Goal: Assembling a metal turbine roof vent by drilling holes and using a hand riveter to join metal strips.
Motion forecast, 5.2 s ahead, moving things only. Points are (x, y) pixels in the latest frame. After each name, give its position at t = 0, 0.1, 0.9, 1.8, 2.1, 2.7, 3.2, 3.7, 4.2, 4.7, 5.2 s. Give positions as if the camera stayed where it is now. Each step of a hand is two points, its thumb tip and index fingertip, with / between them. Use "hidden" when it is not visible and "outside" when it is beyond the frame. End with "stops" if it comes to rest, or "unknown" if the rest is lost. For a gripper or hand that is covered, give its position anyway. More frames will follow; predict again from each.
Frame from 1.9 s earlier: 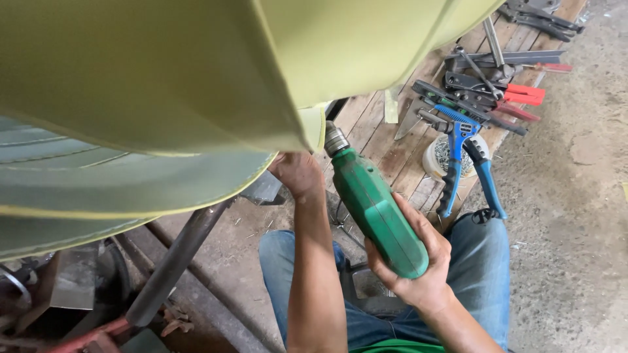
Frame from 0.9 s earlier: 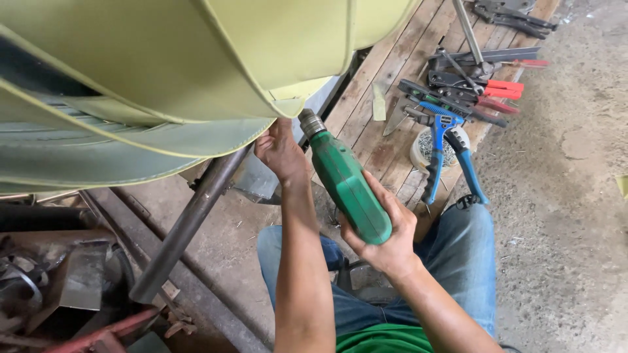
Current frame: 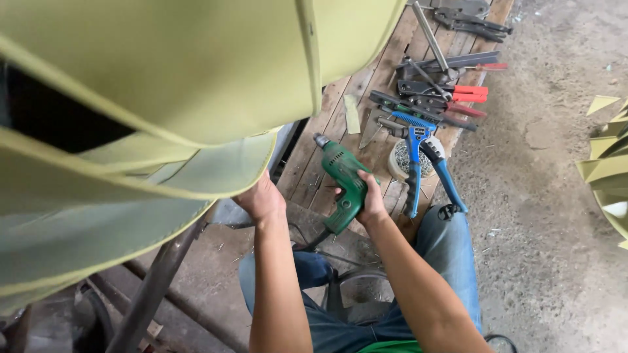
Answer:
blue hand riveter: (420, 154) (420, 154) (428, 154) (313, 162) (308, 157) (304, 158) (332, 182) (326, 178) (305, 170) (298, 172) (269, 173)
pale green turbine roof vent: (167, 108) (176, 112) (188, 81) (137, 83) (147, 84) (154, 85) (145, 92) stops
left hand: (249, 156)/(225, 148) (250, 159)/(233, 148) (259, 132)/(252, 127) (266, 143)/(260, 136) (259, 148)/(262, 150) (282, 155)/(275, 142) (317, 157)/(299, 147) (320, 164)/(305, 158) (307, 156)/(298, 156) (306, 149)/(294, 149) (289, 142)/(285, 148)
right hand: (360, 170)/(342, 168) (362, 167)/(344, 167) (409, 160)/(442, 143) (300, 168)/(320, 151) (303, 176)/(317, 164) (303, 173)/(317, 159) (317, 221)/(334, 168) (315, 202)/(314, 176) (310, 193)/(306, 162) (302, 191)/(299, 151) (305, 191)/(298, 146)

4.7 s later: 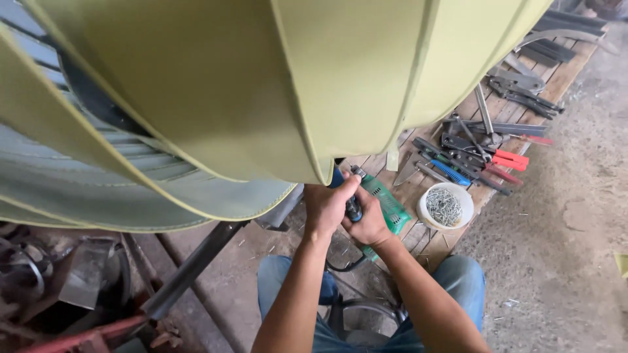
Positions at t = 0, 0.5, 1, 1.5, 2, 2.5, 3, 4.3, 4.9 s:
blue hand riveter: (347, 196) (337, 187) (332, 181) (326, 171) (326, 180) (387, 251) (406, 270) (411, 251) (400, 247)
left hand: (354, 176)/(343, 173) (340, 166)/(335, 170) (336, 173)/(330, 174) (339, 160)/(331, 168) (342, 169)/(322, 179) (384, 270)/(377, 244) (403, 282)/(388, 271) (419, 268)/(401, 269) (401, 286)/(388, 262)
right hand: (338, 212)/(344, 174) (340, 212)/(345, 170) (329, 200)/(333, 183) (321, 200)/(328, 170) (329, 189)/(337, 176) (373, 267)/(374, 245) (457, 206)/(453, 199) (407, 292)/(401, 273) (383, 308)/(386, 295)

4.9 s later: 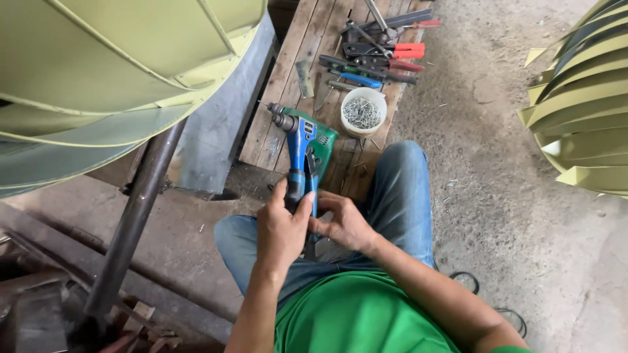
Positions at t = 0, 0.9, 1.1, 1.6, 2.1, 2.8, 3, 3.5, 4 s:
blue hand riveter: (300, 165) (299, 177) (297, 178) (299, 182) (296, 171) (282, 172) (283, 175) (280, 179) (300, 178)
small silver blind rivet: hidden (360, 177) (341, 162) (351, 157) (344, 142) (308, 145) (311, 149) hidden hidden
left hand: (308, 196)/(294, 182) (311, 218)/(307, 217) (311, 219)/(303, 221) (311, 221)/(298, 222) (290, 202)/(276, 205) (275, 209)/(257, 193) (273, 210)/(257, 193) (267, 213)/(260, 195) (302, 214)/(288, 209)
right hand: (307, 225)/(309, 214) (356, 189)/(349, 169) (349, 171)/(342, 161) (349, 167)/(343, 148) (357, 140)/(346, 141) (316, 155)/(314, 156) (318, 158)/(317, 154) (333, 152)/(347, 153) (330, 196)/(325, 167)

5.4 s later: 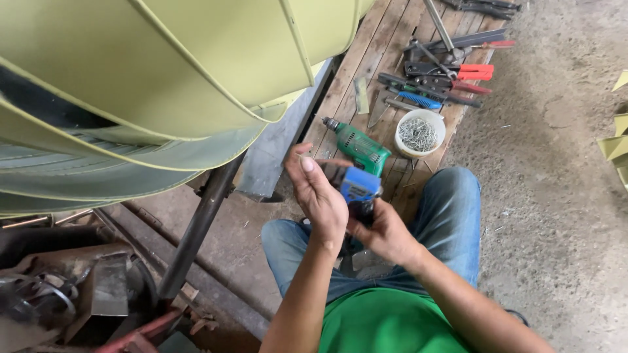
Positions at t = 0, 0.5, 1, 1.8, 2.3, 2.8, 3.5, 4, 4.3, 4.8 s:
green electric drill: (360, 148) (360, 148) (360, 148) (360, 148) (360, 148) (360, 148) (350, 140) (349, 142) (336, 138) (313, 187)
blue hand riveter: (359, 192) (340, 198) (371, 169) (405, 130) (401, 124) stops
pale green turbine roof vent: (157, 83) (157, 83) (157, 83) (157, 83) (190, 111) (198, 113) (175, 107) (189, 90) (172, 88) (157, 109)
left hand: (308, 160)/(317, 146) (292, 154)/(315, 167) (347, 201)/(358, 215) (251, 157)/(261, 149) (242, 118)/(254, 104) (244, 113)/(260, 106) (240, 125)/(243, 126) (252, 121)/(252, 124) (251, 118)/(253, 121) (237, 108)/(249, 103)
right hand: (347, 219)/(346, 206) (340, 226)/(342, 207) (372, 186)/(369, 175) (413, 140)/(431, 123) (253, 112)/(257, 100) (245, 110)/(256, 97) (339, 170)/(373, 151) (340, 161)/(369, 159) (334, 153)/(341, 147) (319, 218)/(341, 177)

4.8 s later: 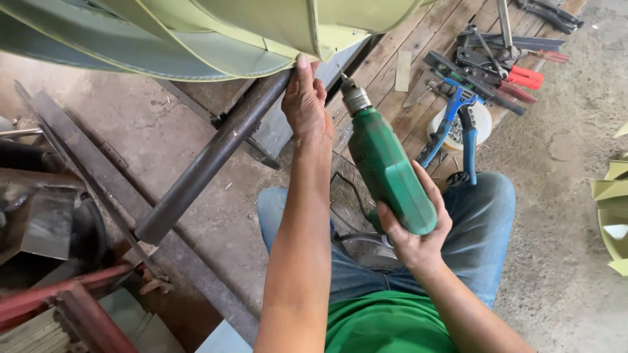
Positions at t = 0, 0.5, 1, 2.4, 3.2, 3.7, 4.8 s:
green electric drill: (387, 169) (376, 158) (368, 155) (365, 150) (373, 181) (380, 162) (388, 132)
blue hand riveter: (455, 121) (455, 121) (455, 121) (455, 121) (455, 121) (455, 121) (348, 137)
pale green turbine roof vent: (216, 29) (226, 28) (234, 19) (231, 3) outside stops
left hand: (302, 57)/(310, 56) (303, 57)/(316, 59) (312, 55)/(327, 59) (309, 63)/(317, 63) (305, 71)/(312, 73) (391, 143)/(375, 146) (360, 122)/(335, 92)
right hand: (381, 204)/(415, 164) (362, 191)/(398, 151) (355, 189)/(390, 148) (353, 183)/(388, 139) (361, 216)/(392, 175) (421, 184)/(431, 170) (357, 167)/(373, 150)

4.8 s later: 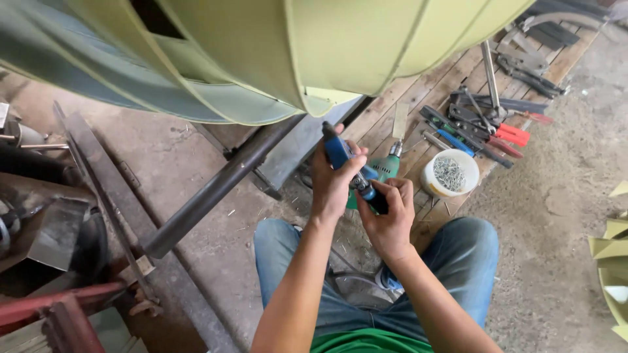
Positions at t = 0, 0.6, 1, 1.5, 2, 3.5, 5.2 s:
blue hand riveter: (350, 171) (349, 152) (348, 153) (348, 153) (350, 154) (354, 166) hidden
pale green turbine roof vent: (265, 49) (265, 49) (265, 49) (265, 49) (265, 49) (265, 49) outside
left hand: (362, 158)/(341, 128) (365, 132)/(352, 111) (353, 127)/(344, 115) (353, 130)/(344, 119) (352, 133)/(333, 117) (346, 142)/(333, 124) (458, 61)/outside
right hand: (358, 198)/(374, 184) (355, 185)/(371, 169) (358, 186)/(375, 143) (352, 186)/(363, 134) (357, 188)/(363, 137) (357, 194)/(366, 154) unknown

